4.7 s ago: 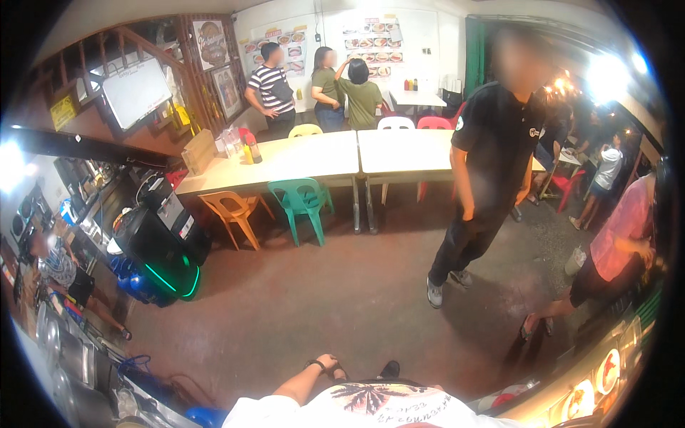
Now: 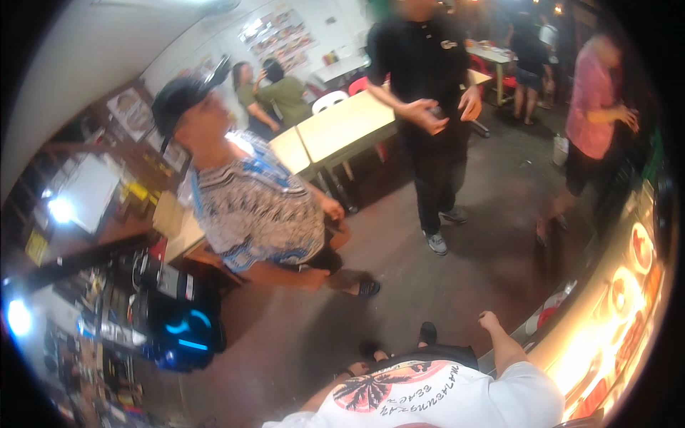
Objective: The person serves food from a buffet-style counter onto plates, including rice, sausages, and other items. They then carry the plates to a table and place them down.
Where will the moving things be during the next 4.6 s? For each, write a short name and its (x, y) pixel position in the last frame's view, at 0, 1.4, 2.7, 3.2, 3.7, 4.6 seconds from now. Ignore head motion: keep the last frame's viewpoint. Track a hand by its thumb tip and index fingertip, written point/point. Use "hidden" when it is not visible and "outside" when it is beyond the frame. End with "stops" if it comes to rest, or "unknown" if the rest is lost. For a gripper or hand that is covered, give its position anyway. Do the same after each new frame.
left hand: (377, 367)/(377, 364) (394, 352)/(394, 348) unknown
right hand: (484, 323)/(484, 321) (477, 339)/(476, 338) (466, 338)/(464, 336) (462, 346)/(461, 345) stops

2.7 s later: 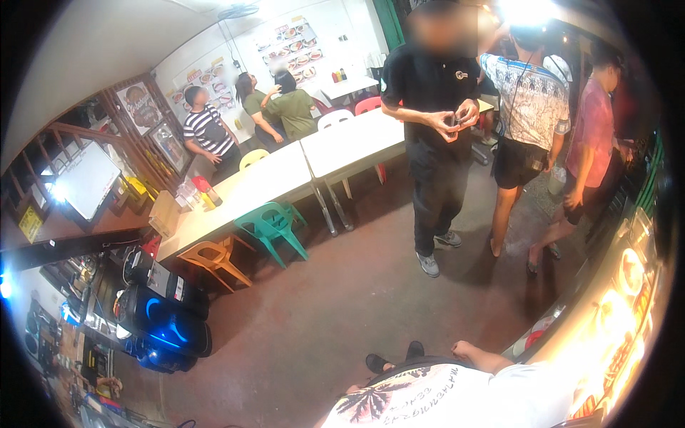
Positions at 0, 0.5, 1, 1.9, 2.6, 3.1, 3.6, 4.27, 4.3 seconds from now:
right hand: (454, 354)/(453, 351) (450, 361)/(449, 360) (448, 363)/(449, 361) (447, 359)/(448, 356) (446, 359)/(448, 358) (454, 359)/(452, 358) (451, 347)/(448, 345) (447, 363)/(448, 361) (446, 365)/(448, 363)

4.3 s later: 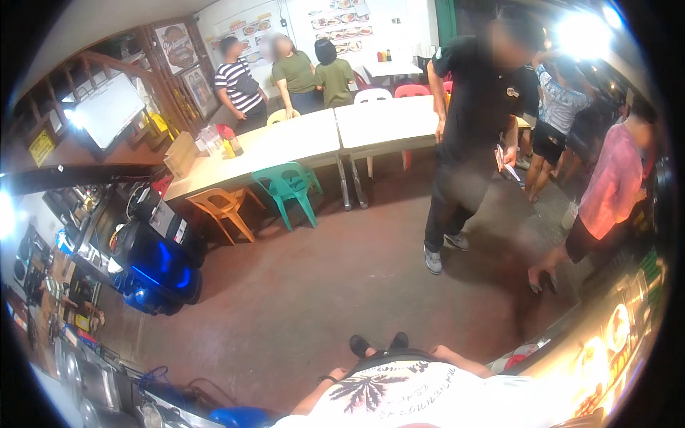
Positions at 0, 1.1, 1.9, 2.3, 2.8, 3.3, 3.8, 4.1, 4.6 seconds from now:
left hand: (352, 373)/(349, 372) (353, 371)/(351, 369) (347, 363)/(346, 366) (349, 330)/(346, 330) (379, 288)/(382, 288) (434, 350)/(436, 353) (382, 378)/(382, 379) (393, 386)/(391, 385) (393, 358)/(394, 351)
right hand: (428, 357)/(430, 355) (431, 353)/(433, 352) (432, 357)/(434, 357) (446, 349)/(445, 352) (432, 357)/(436, 355) outside outside outside outside

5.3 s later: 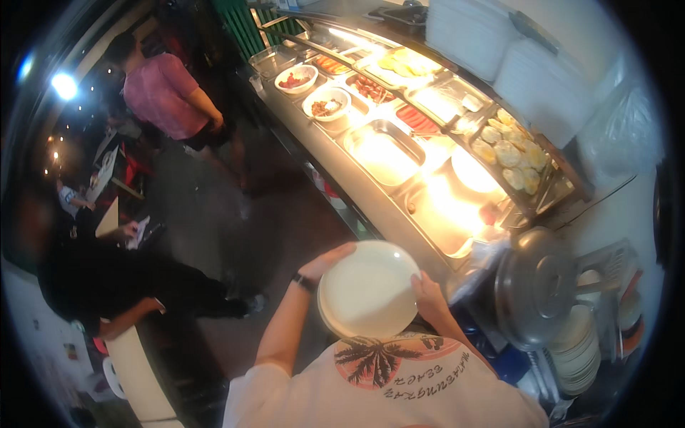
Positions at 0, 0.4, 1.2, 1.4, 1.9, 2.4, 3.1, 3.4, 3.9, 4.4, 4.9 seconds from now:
cream plate: (369, 287) (417, 257) (435, 267) stops
cream plate: (367, 292) (298, 272) (324, 230) (356, 216) (385, 212) (393, 216) (375, 191) stops
cream plate: (365, 296) (298, 278) (323, 238) (319, 201) (337, 173) (343, 174) (292, 157) (282, 142) (316, 136) (338, 163) (347, 173)
left hand: (352, 245)/(367, 246) (290, 241)/(302, 235) (299, 202)/(307, 206) (308, 189)/(307, 185) (321, 190)/(322, 187) (317, 172)/(319, 176) (267, 159)/(272, 158) (259, 152)/(262, 152) (259, 139)/(264, 139) (165, 174)/(176, 166) (181, 176)/(187, 169)
right hand: (416, 276)/(415, 274) (433, 283)/(429, 282) (359, 249)/(359, 247) (381, 238)/(380, 234) (385, 244)/(385, 244) (392, 251)/(397, 259) (334, 158)/(341, 163) (321, 136)/(328, 138) (327, 129)/(333, 132) (353, 160)/(359, 157) (368, 168)/(373, 166)

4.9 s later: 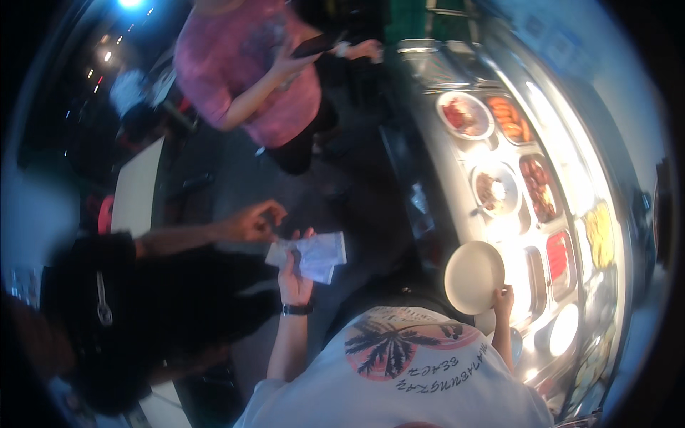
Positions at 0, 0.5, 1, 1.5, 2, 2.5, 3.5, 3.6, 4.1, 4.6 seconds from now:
cream plate: (474, 277) (465, 274) (465, 269) (462, 274) (444, 238) (431, 190) (436, 173) (434, 171) (447, 169) (441, 170)
folded banknotes: (310, 255) (564, 198) hidden (432, 314) hidden hidden hidden hidden hidden hidden
metal serving spoon: (488, 201) (488, 201) (488, 201) (488, 201) (488, 201) (488, 201) (501, 195) (503, 199) (513, 189) (517, 190)
left hand: (290, 251)/(299, 233) (577, 184)/(575, 168) unknown
right hand: (498, 289)/(501, 288) (490, 288)/(493, 287) (488, 283)/(490, 280) (485, 291)/(491, 286) (471, 262)/(476, 256) (454, 217)/(458, 217) (515, 211)/(512, 204) (524, 219)/(520, 213) (521, 214)/(520, 205) (529, 211)/(525, 202)

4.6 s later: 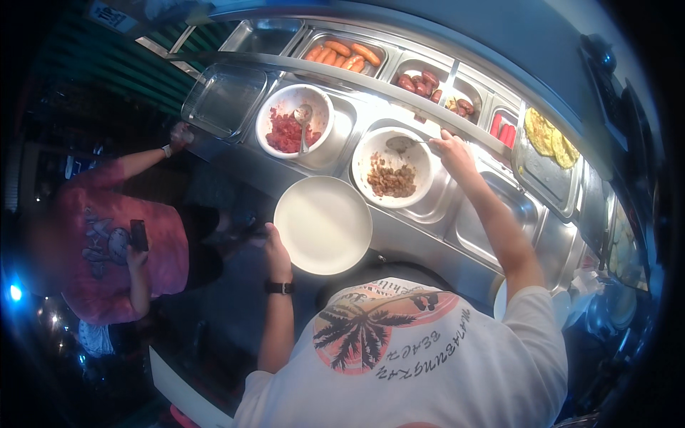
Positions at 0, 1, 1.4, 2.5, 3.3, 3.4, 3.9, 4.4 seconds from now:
cream plate: (322, 225) (316, 212) (329, 191) (349, 189) (327, 211) (324, 214) (320, 218) (318, 204)
metal serving spoon: (415, 142) (404, 180) (405, 178) (386, 185) (412, 147) (398, 150) (420, 172) (397, 176)
left hand: (267, 224)/(286, 222) (263, 214)/(280, 210) (280, 191)/(295, 188) (298, 199)/(313, 191) (278, 219)/(291, 211) (276, 221)/(289, 213) (272, 224)/(283, 218) (271, 213)/(282, 208)
right hand: (447, 151)/(435, 145) (403, 194)/(401, 188) (422, 197)/(418, 188) (432, 214)/(421, 200) (436, 164)/(430, 155) (426, 162)/(418, 155) (447, 177)/(439, 174) (419, 195)/(418, 188)

